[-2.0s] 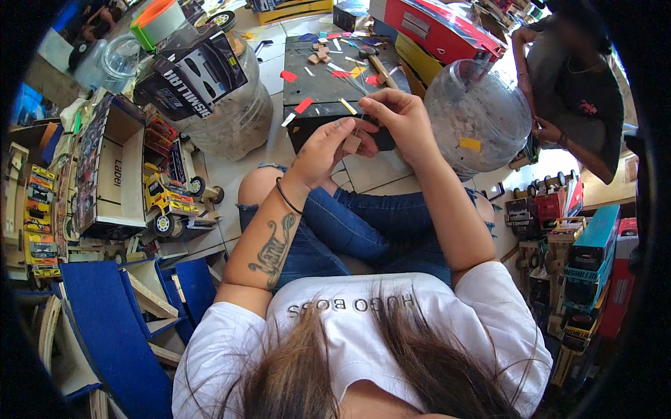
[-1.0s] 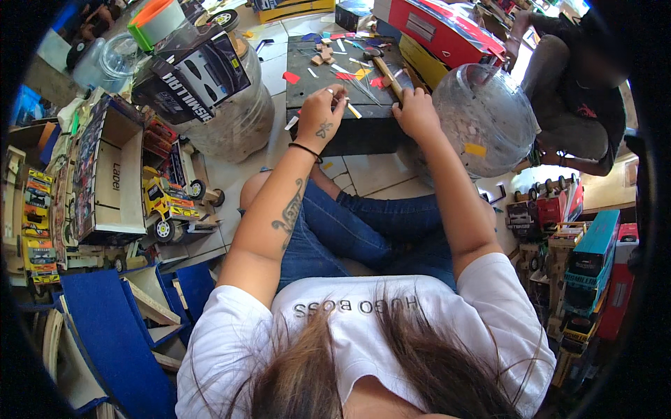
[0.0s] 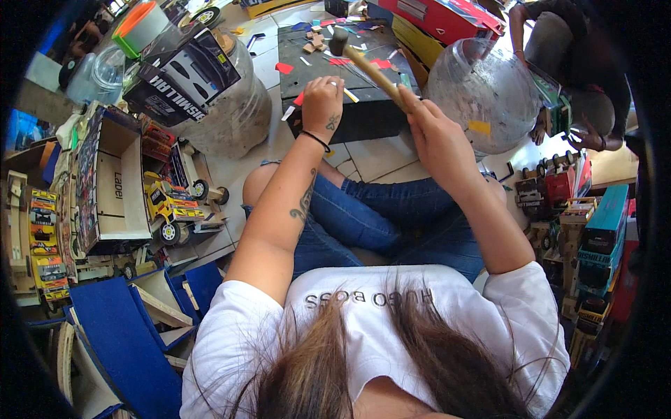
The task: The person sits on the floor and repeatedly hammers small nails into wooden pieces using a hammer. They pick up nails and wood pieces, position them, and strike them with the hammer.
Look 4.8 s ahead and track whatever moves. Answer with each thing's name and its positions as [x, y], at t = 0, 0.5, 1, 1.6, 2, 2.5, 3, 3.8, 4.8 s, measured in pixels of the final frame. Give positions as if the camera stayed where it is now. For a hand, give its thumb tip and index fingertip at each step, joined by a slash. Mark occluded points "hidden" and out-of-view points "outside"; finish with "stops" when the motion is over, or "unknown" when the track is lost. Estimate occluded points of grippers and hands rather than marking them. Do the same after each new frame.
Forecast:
wooden-handled hammer: [384, 83] [389, 91] [392, 69] [392, 69] [392, 69] [389, 68] [372, 79] [374, 80] [384, 72]
small wooden piece with nails: [341, 81] [341, 81] [350, 117] [364, 123] [358, 109] [337, 78] [337, 80] [337, 81] hidden
left hand: [343, 82]/[339, 84] [342, 83]/[338, 84] [347, 118]/[364, 135] [367, 127]/[364, 132] [356, 113]/[358, 109] [338, 81]/[334, 83] [339, 81]/[335, 84] [338, 83]/[334, 85] [383, 139]/[385, 155]
right hand: [411, 119]/[402, 86] [412, 115]/[404, 89] [364, 96]/[359, 93] [371, 105]/[365, 118] [362, 79]/[363, 82] [397, 86]/[399, 69] [402, 110]/[388, 78] [405, 98]/[387, 71] [395, 130]/[396, 126]

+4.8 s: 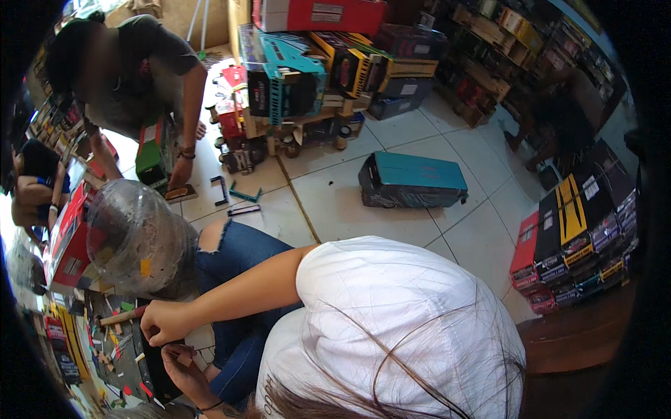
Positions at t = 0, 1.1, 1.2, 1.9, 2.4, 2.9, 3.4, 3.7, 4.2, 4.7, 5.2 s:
wooden-handled hammer: [128, 315] [128, 315] [128, 315] [115, 310] [119, 321] [120, 332] [120, 332] [120, 332] [120, 332] [108, 316] [120, 363]
small wooden piece with nails: hidden [146, 368] [141, 363] [133, 363] [131, 365] [193, 353] [204, 348] [200, 347] [148, 354] [132, 364] [131, 363]
left hand: [165, 353]/[177, 351] [147, 370]/[154, 361] [141, 365]/[146, 359] [133, 363]/[134, 363] [130, 366]/[136, 363] [195, 356]/[202, 346] [206, 348]/[215, 339] [202, 350]/[199, 343] [155, 357]/[151, 354] [131, 363]/[135, 366] [132, 363]/[136, 365]
right hand: [155, 347]/[153, 342] [133, 366]/[143, 368] [129, 359]/[133, 357] [130, 306]/[123, 299] [141, 311]/[125, 305] [181, 353]/[186, 351] [198, 347]/[198, 343] [179, 343]/[179, 339] [139, 340]/[127, 328] [133, 314]/[119, 306] [142, 346]/[123, 343]

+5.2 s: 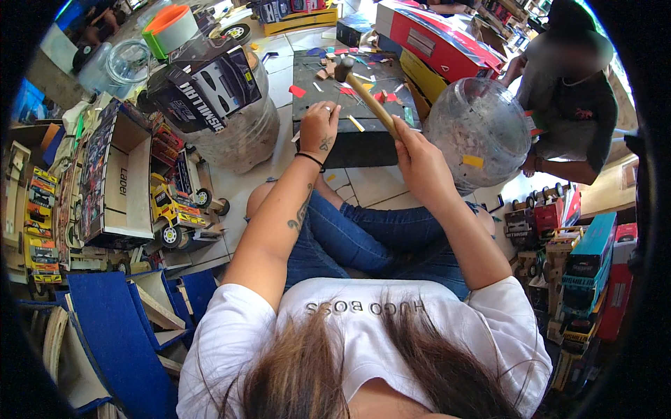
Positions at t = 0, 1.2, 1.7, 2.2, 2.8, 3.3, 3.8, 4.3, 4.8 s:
wooden-handled hammer: [379, 110] [412, 122] [412, 122] [403, 111] [386, 117] [383, 112] [398, 105] [411, 106] [411, 106]
small wooden piece with nails: [338, 106] [362, 174] [379, 212] [351, 138] [344, 105] [342, 105] [326, 77] hidden hidden
left hand: [339, 107]/[334, 111] [364, 176]/[368, 189] [375, 209]/[371, 231] [347, 145]/[351, 138] [345, 106]/[340, 111] [344, 106]/[340, 109] [322, 67]/[324, 76] [327, 134]/[328, 120] [194, 264]/[74, 129]
right hand: [397, 143]/[394, 117] [368, 170]/[369, 170] [384, 204]/[386, 212] [388, 131]/[396, 122] [401, 143]/[399, 117] [398, 134]/[394, 107] [397, 132]/[403, 105] [487, 123]/[486, 118] [619, 268]/[639, 180]

